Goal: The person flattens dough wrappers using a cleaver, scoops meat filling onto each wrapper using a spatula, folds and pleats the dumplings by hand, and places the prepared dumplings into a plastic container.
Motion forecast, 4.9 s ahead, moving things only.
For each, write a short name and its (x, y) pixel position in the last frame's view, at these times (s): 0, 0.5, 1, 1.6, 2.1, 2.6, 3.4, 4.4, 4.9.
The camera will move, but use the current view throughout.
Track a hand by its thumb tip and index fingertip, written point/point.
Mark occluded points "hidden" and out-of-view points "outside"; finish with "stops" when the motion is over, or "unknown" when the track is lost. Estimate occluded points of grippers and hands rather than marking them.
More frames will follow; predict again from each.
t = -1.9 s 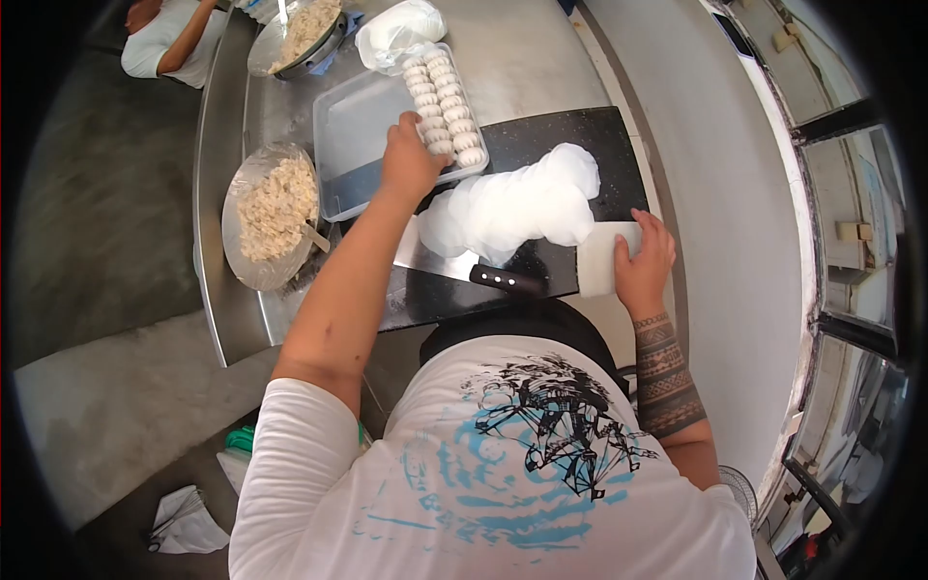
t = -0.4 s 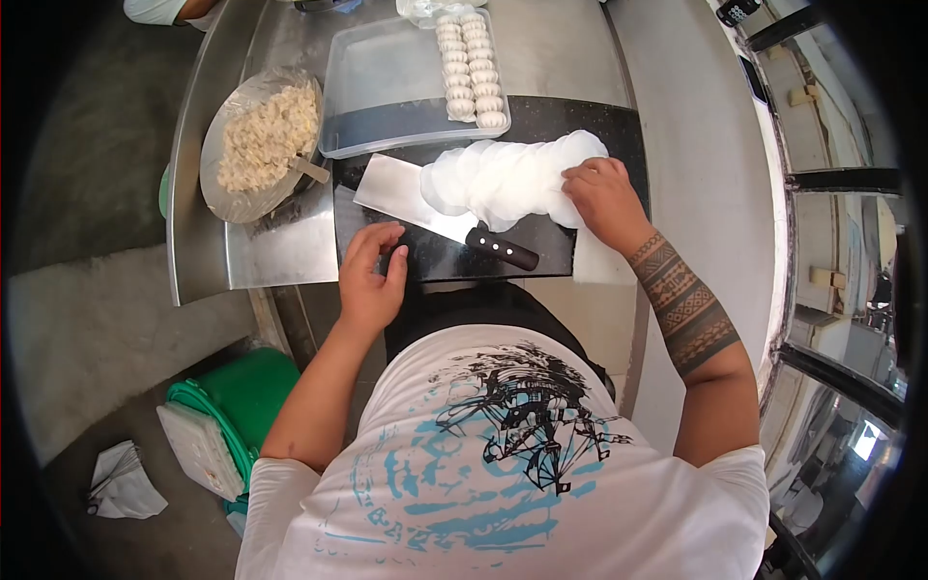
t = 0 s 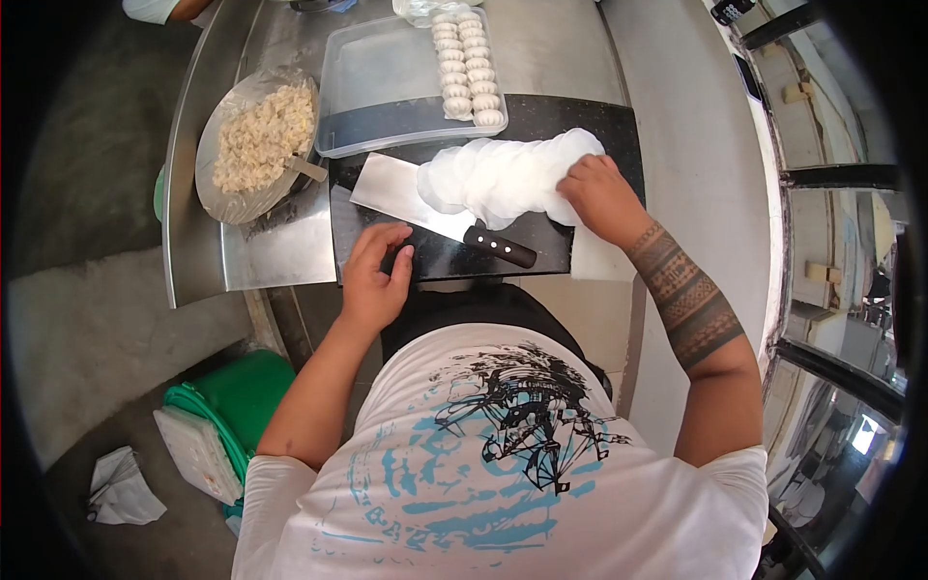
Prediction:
round white dumpling wrapper: (576, 188) (540, 289) (295, 247) (199, 260) (240, 255) (232, 242) (195, 241) (155, 230) (121, 249)
narrow metal spatula: (304, 167) (304, 167) (304, 167) (263, 164) (296, 160) (275, 227) (247, 225) (290, 178) (313, 156)
left hand: (406, 249)/(406, 232) (421, 235)/(431, 209) (273, 234)/(304, 217) (191, 260)/(199, 240) (223, 245)/(243, 237) (208, 233)/(230, 217) (170, 235)/(195, 213) (139, 251)/(165, 208) (118, 280)/(131, 210)
right hand: (573, 195)/(565, 191) (565, 276)/(558, 267) (308, 209)/(326, 181) (264, 175)/(268, 170) (298, 161)/(290, 157) (290, 228)/(266, 222) (246, 235)/(223, 225) (172, 234)/(169, 221) (143, 264)/(143, 230)

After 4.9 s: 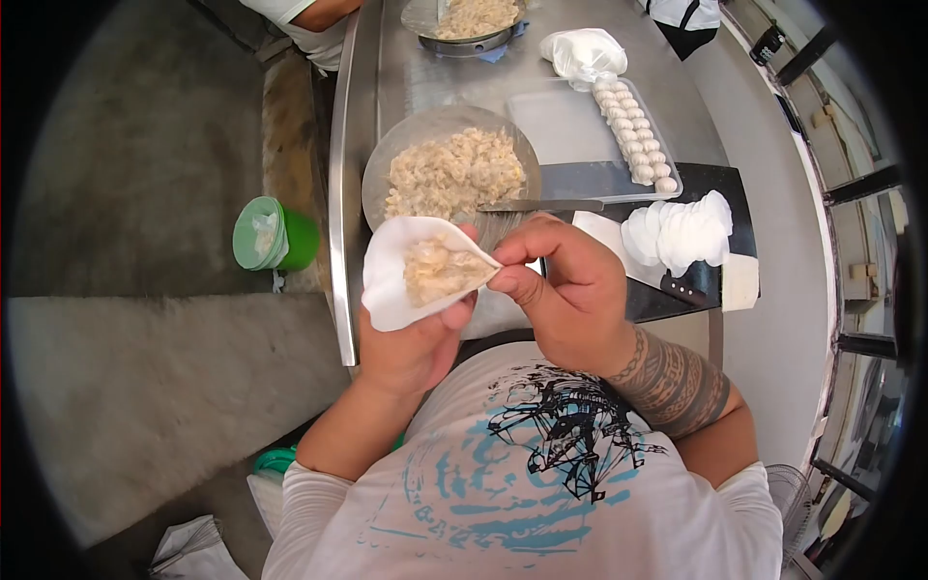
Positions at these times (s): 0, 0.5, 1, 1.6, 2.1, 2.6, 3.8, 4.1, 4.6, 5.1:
round white dumpling wrapper: (423, 271) (446, 287) (469, 289) (512, 277) (564, 259) (675, 239) (722, 245) (693, 244) (657, 179) (650, 185)
left hand: (457, 316)/(432, 218) (491, 331)/(471, 240) (502, 326)/(486, 258) (536, 288)/(519, 247) (571, 271)/(561, 242) (692, 263)/(668, 217) (701, 232)/(708, 233) (693, 234)/(698, 223) (664, 188)/(658, 166) (655, 186)/(643, 174)
right hand: (489, 297)/(490, 250) (505, 269)/(503, 246) (527, 271)/(533, 260) (561, 272)/(566, 262) (607, 257)/(611, 248) (703, 231)/(701, 228) (741, 242)/(741, 237) (739, 286)/(737, 219) (740, 266)/(761, 244) (735, 268)/(753, 246)

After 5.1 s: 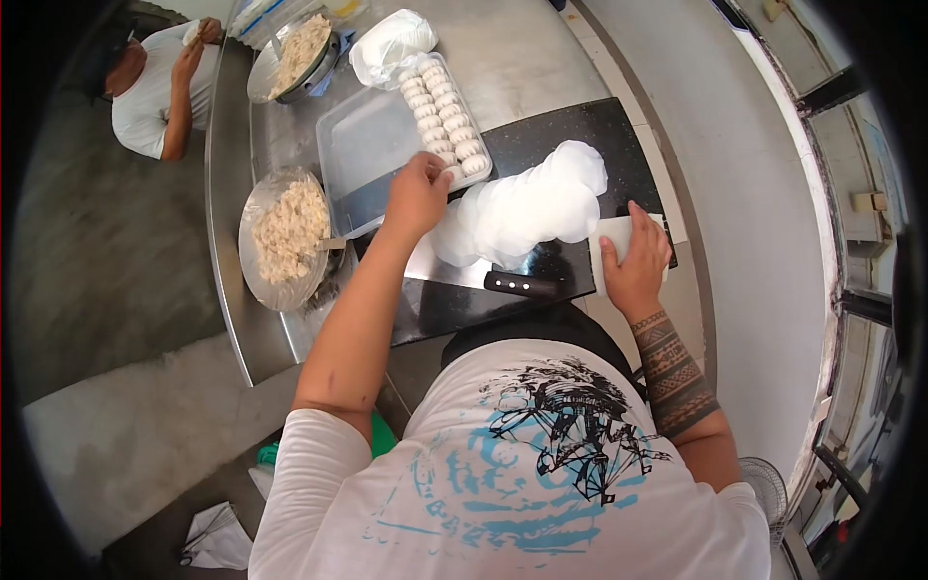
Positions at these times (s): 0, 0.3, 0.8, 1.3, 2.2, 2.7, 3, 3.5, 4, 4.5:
round white dumpling wrapper: hidden hidden hidden (569, 196) (380, 304) (289, 328) (274, 340) (301, 325) (298, 329) (282, 339)
narrow metal spatula: (331, 244) (331, 244) (331, 244) (331, 244) (331, 244) (310, 250) (298, 259) (319, 285) (311, 280) (294, 315)
left hand: (451, 176)/(437, 166) (440, 165)/(415, 152) (434, 287)/(423, 268) (429, 297)/(420, 280) (335, 280)/(384, 263) (285, 338)/(292, 322) (263, 337)/(274, 325) (280, 321)/(296, 307) (277, 323)/(292, 309) (262, 335)/(277, 319)
right hand: (607, 240)/(634, 204) (609, 230)/(605, 207) (571, 202)/(552, 188) (570, 203)/(563, 200) (384, 273)/(387, 272) (308, 269)/(302, 262) (297, 273)/(293, 266) (318, 287)/(308, 287) (310, 289)/(299, 286) (301, 319)/(275, 320)

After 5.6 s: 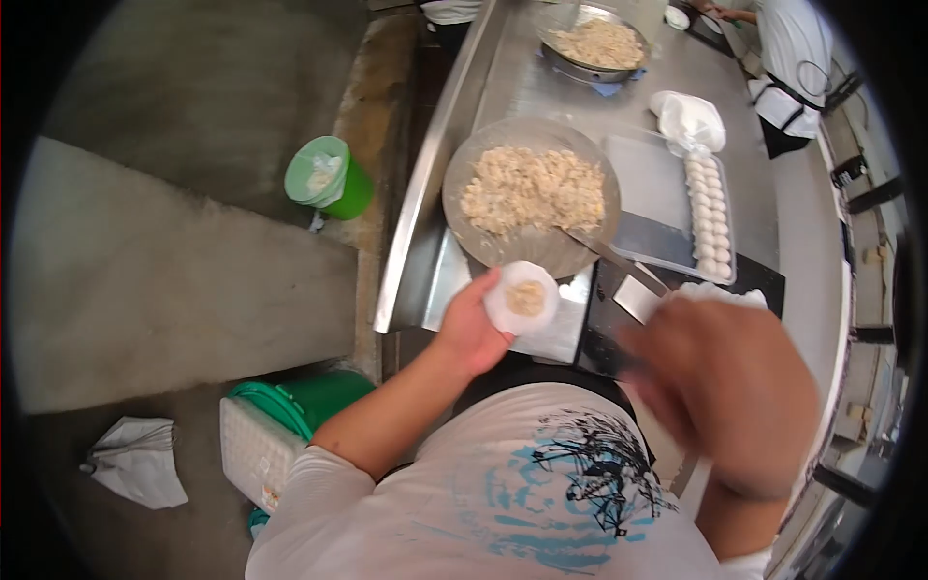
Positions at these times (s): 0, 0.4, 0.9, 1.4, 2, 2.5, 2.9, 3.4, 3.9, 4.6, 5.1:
round white dumpling wrapper: (522, 299) (621, 327) (771, 366) (826, 406) (828, 428) (813, 417) (796, 387) (749, 360) (732, 346) (731, 355) (773, 345)
left hand: (491, 267)/(527, 268) (596, 292)/(617, 295) (736, 328)/(746, 322) (804, 431)/(801, 362) (796, 445)/(812, 403) (779, 434)/(797, 388) (758, 422)/(766, 356) (717, 385)/(722, 325) (698, 360)/(697, 312) (691, 357)/(698, 315) (739, 335)/(743, 316)
right hand: (644, 382)/(655, 356) (680, 565)/(678, 547) (746, 386)/(750, 375) (797, 429)/(810, 384) (816, 413)/(816, 399) (800, 400)/(800, 390) (780, 378)/(779, 372) (732, 355)/(734, 347) (712, 343)/(712, 334) (713, 344)/(713, 336) (753, 341)/(754, 329)

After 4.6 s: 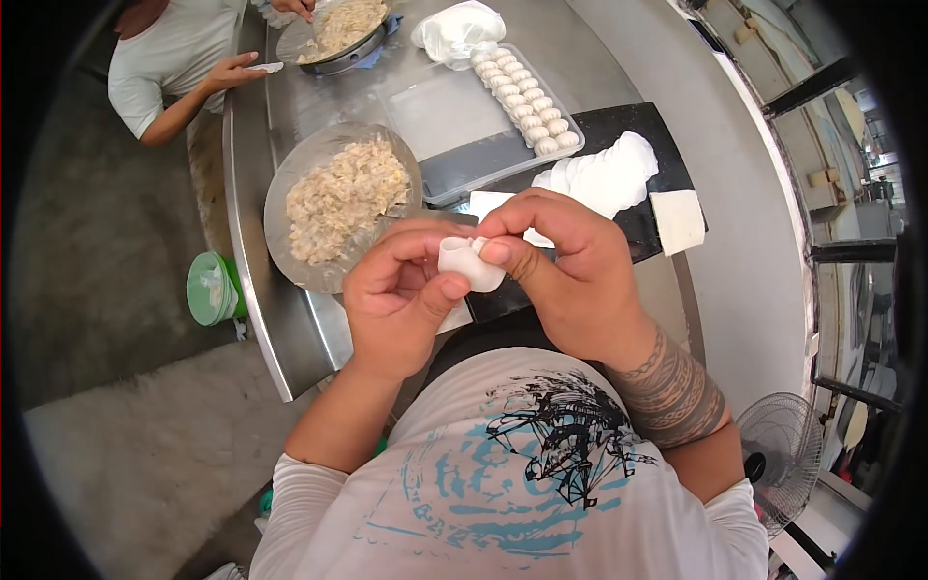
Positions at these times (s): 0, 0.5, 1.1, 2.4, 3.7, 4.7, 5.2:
round white dumpling wrapper: (471, 262) (547, 213) (587, 165) (456, 62) (460, 68) stops
round white dumpling wrapper: hidden hidden hidden hidden (610, 178) (665, 176) (444, 279)
left hand: (462, 283)/(445, 233) (538, 210)/(530, 186) (576, 164)/(585, 152) (465, 72)/(442, 49) (584, 248)/(598, 234) (540, 249)/(544, 240) (451, 296)/(449, 254)
right hand: (486, 251)/(487, 239) (567, 203)/(562, 188) (620, 178)/(609, 145) (693, 191)/(689, 179) (595, 178)/(611, 179) (676, 163)/(676, 151) (427, 185)/(411, 172)

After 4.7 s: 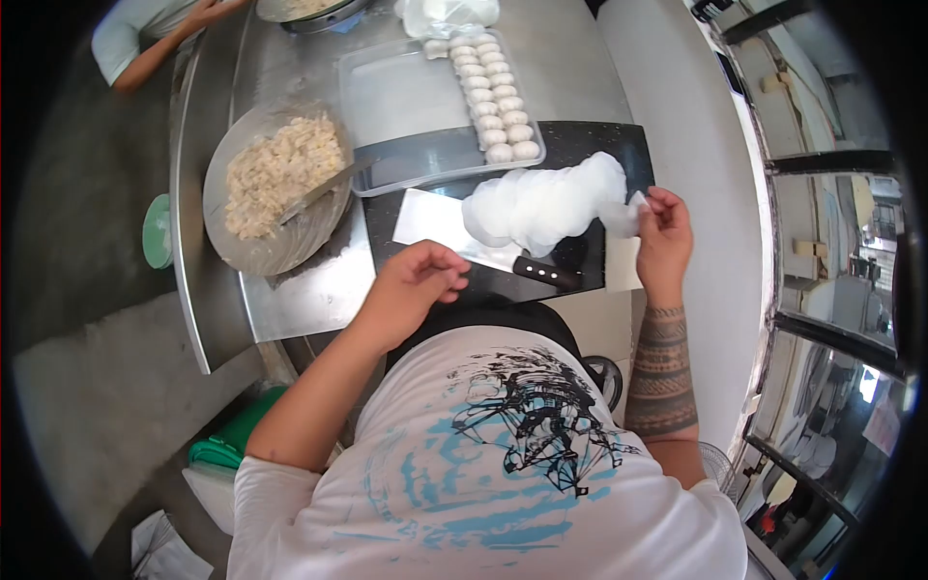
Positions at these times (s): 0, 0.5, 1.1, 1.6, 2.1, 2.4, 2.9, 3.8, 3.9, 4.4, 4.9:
round white dumpling wrapper: (625, 216) (343, 293) (216, 333) (251, 313) (278, 298) (269, 296) (264, 295) (240, 308) (245, 306) (244, 301) (219, 303)
narrow metal spatula: (322, 191) (322, 191) (284, 196) (299, 193) (322, 205) (321, 264) (318, 244) (325, 279) (309, 289) (313, 273) (357, 196)
left hand: (452, 276)/(461, 265) (349, 311)/(351, 269) (198, 330)/(211, 310) (230, 304)/(250, 292) (254, 286)/(272, 274) (237, 292)/(257, 273) (232, 290)/(253, 272) (207, 311)/(227, 282) (209, 306)/(233, 278) (209, 295)/(237, 270) (183, 296)/(214, 264)
right hand: (642, 206)/(646, 193) (339, 194)/(324, 178) (285, 209)/(287, 204) (307, 202)/(302, 197) (344, 216)/(330, 209) (353, 270)/(312, 268) (326, 259)/(304, 248) (346, 319)/(310, 311) (334, 323)/(297, 314) (338, 298)/(294, 289) (258, 321)/(238, 317)

